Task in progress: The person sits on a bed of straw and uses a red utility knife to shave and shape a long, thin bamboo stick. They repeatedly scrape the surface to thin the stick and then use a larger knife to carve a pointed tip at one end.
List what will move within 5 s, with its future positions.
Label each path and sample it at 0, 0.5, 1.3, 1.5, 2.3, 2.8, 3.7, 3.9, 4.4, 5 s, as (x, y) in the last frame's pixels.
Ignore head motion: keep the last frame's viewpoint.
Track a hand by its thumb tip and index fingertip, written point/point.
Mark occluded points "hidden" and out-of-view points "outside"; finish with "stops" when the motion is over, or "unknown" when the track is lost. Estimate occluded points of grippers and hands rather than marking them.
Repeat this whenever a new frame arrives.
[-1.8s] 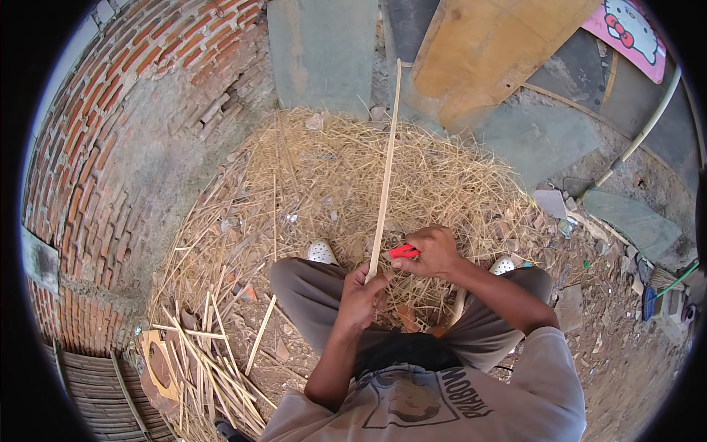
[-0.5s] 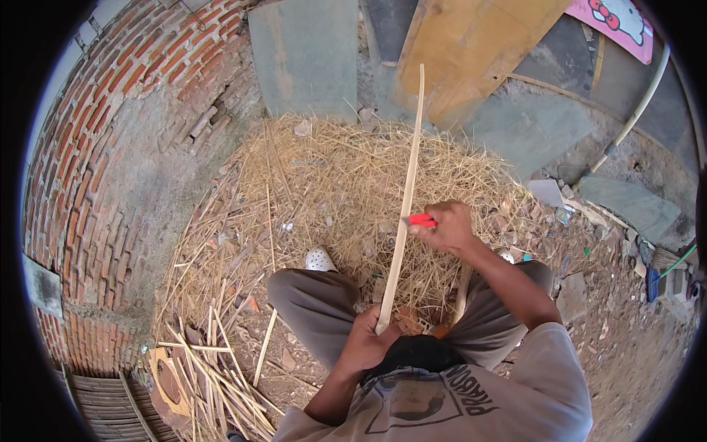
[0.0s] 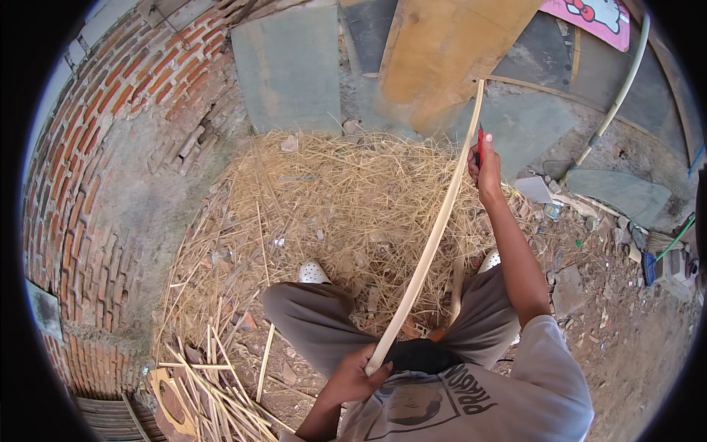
long thin bamboo strip: (440, 227) (457, 172) (390, 256) (400, 222) (417, 214) (387, 217) (394, 239) (396, 246) (416, 254) (366, 269)
red utility knife: (481, 148) (479, 149) (401, 250) (405, 235) (445, 178) (413, 216) (418, 212) (425, 204) (469, 157) (482, 152)
left hand: (392, 365)/(393, 355) (361, 304)/(337, 273) (373, 282)/(360, 283) (363, 294)/(364, 295) (389, 275)/(404, 290) (378, 275)/(383, 290) (382, 303)/(383, 313) (380, 318)/(380, 329) (364, 375)/(364, 381) (337, 378)/(344, 388)
right hand: (481, 136)/(468, 160) (460, 146)/(457, 154) (410, 240)/(404, 238) (411, 229)/(409, 220) (427, 172)/(434, 181) (399, 229)/(425, 216) (402, 226)/(430, 212) (408, 215)/(438, 204) (454, 161)/(475, 163) (473, 142)/(485, 159)

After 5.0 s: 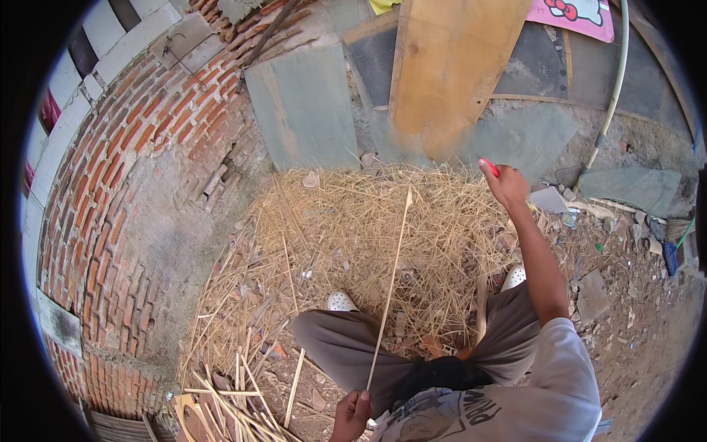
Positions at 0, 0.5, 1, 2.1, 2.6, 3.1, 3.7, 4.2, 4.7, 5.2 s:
long thin bamboo strip: (391, 290) (426, 263) (420, 256) (408, 258) (427, 267) (447, 269) (394, 239) (395, 242) (393, 250) (408, 259)
red utility knife: (492, 169) (457, 194) (443, 205) (426, 242) (455, 201) (485, 194) (419, 252) (412, 272) (409, 276) (424, 249)
left hand: (367, 392)/(373, 402) (404, 332)/(418, 342) (402, 331)/(413, 339) (402, 325)/(400, 318) (409, 364)/(407, 349) (392, 386)/(394, 375) (391, 330)/(388, 316) (392, 332)/(388, 318) (398, 326)/(395, 315) (405, 338)/(401, 327)
right hand: (481, 161)/(496, 176) (437, 195)/(442, 206) (426, 210)/(443, 214) (416, 256)/(440, 238) (442, 209)/(466, 203) (472, 191)/(491, 202) (413, 264)/(434, 246) (406, 286)/(422, 263) (401, 291)/(424, 269) (413, 262)/(437, 243)

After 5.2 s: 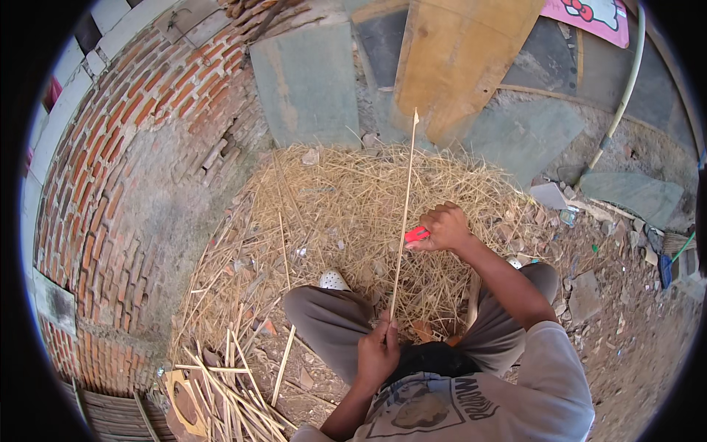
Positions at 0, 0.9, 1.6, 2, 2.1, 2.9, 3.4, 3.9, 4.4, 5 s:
long thin bamboo strip: (402, 243) (418, 238) (419, 243) (409, 244) (408, 245) (415, 246) (423, 249) stops
red utility knife: (419, 234) (443, 188) (445, 191) (433, 206) (434, 205) (443, 198) (448, 194) (453, 192) stops
left hand: (394, 324)/(391, 312) (397, 345)/(395, 331) (395, 353)/(396, 339) (390, 350)/(389, 337) (387, 350)/(387, 336) (385, 356)/(385, 346) (388, 360)/(389, 349) (389, 365)/(388, 369) stops
right hand: (407, 247)/(433, 229) (430, 191)/(456, 198) (433, 200)/(458, 193) (427, 192)/(446, 218) (427, 190)/(446, 217) (429, 194)/(456, 216) (438, 199)/(458, 199) (442, 195)/(465, 193) (441, 194)/(462, 205) (444, 187)/(463, 207)

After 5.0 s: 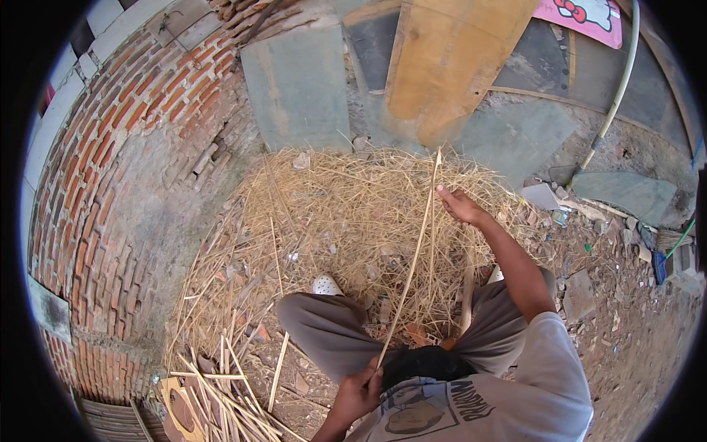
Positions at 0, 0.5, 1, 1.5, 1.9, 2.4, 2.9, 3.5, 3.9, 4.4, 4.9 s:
long thin bamboo strip: (415, 257) (419, 260) (413, 266) (386, 274) (419, 257) (426, 264) (406, 260) (398, 231) (356, 216) (336, 210) (337, 207)
red utility knife: (449, 195) (451, 193) (491, 203) (533, 214) hidden hidden hidden hidden hidden hidden hidden
large knife with pale handle: hidden hidden hidden hidden (525, 314) (523, 319) (530, 316) (576, 265) (512, 220) (452, 249) (443, 257)
left hand: (381, 372)/(381, 370) (379, 379)/(380, 375) (374, 378)/(375, 369) (358, 327)/(366, 323) (381, 290)/(390, 291) (395, 290)/(404, 288) (358, 246)/(373, 263) (348, 215)/(353, 215) (281, 188)/(282, 192) (274, 195)/(276, 196) (300, 187)/(303, 185)
right hand: (436, 190)/(455, 210) (439, 192)/(459, 206) (433, 196)/(456, 220) (533, 217)/(537, 232) (481, 361)/(483, 368) (494, 356)/(496, 363) (506, 341)/(510, 350) (549, 308)/(548, 312) (502, 286)/(504, 288) (461, 294)/(465, 297) (454, 297)/(461, 300)

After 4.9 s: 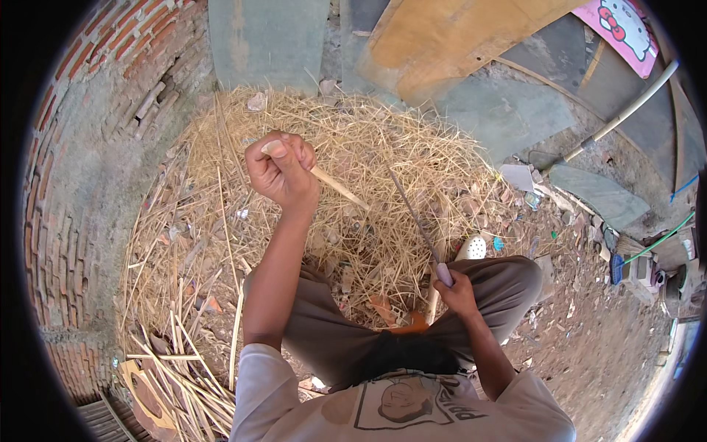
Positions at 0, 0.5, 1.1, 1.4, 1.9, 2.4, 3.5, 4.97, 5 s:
long thin bamboo strip: (327, 180) (354, 171) (339, 154) (338, 154) (343, 146) (343, 150) (346, 136) (374, 151) (371, 152)
large knife with pale handle: (423, 232) (419, 224) (392, 227) (356, 186) (362, 196) (353, 197) (384, 214) stops
left hand: (273, 147)/(276, 142) (300, 135)/(320, 133) (275, 112)/(305, 121) (275, 108)/(305, 118) (264, 107)/(296, 124) (254, 100)/(284, 117) (265, 104)/(313, 110) (349, 111)/(359, 123) (349, 111)/(356, 125)
right hand: (436, 280)/(443, 283) (431, 283)/(436, 284) (392, 264)/(396, 265) (368, 252)/(371, 245) (365, 251)/(369, 246) (362, 249)/(364, 246) (386, 249)/(390, 250) (388, 250)/(392, 255) (388, 251)/(391, 255)

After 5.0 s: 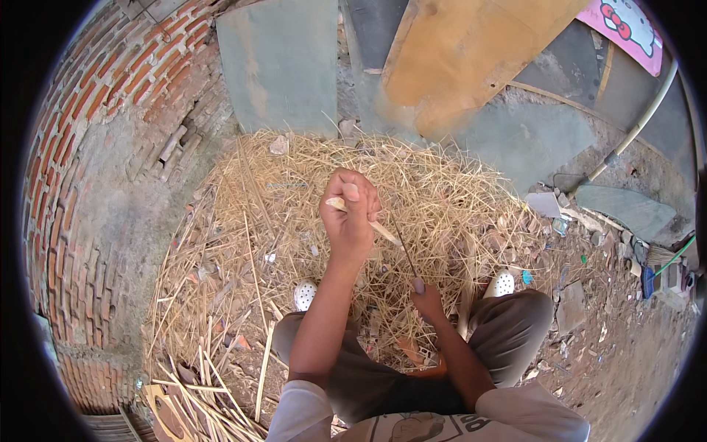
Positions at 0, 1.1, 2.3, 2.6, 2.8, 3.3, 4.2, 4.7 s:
long thin bamboo strip: (378, 227) (359, 210) (358, 220) (357, 223) (371, 218) (365, 217) (346, 227) (361, 225)
large knife with pale handle: (408, 256) (387, 238) (391, 246) (418, 285) (419, 274) (422, 283) (412, 256) (363, 239)
left hand: (350, 189)/(363, 194) (310, 165)/(334, 180) (291, 191)/(327, 204) (284, 183)/(324, 199) (296, 177)/(334, 196) (301, 178)/(333, 200) (260, 198)/(308, 203) (272, 203)/(324, 206)
right hand: (414, 296)/(418, 299) (398, 283)/(404, 278) (400, 284)/(407, 284) (418, 311)/(425, 310) (418, 306)/(421, 310) (423, 311)/(426, 310) (407, 296)/(412, 300) (373, 300)/(377, 296)

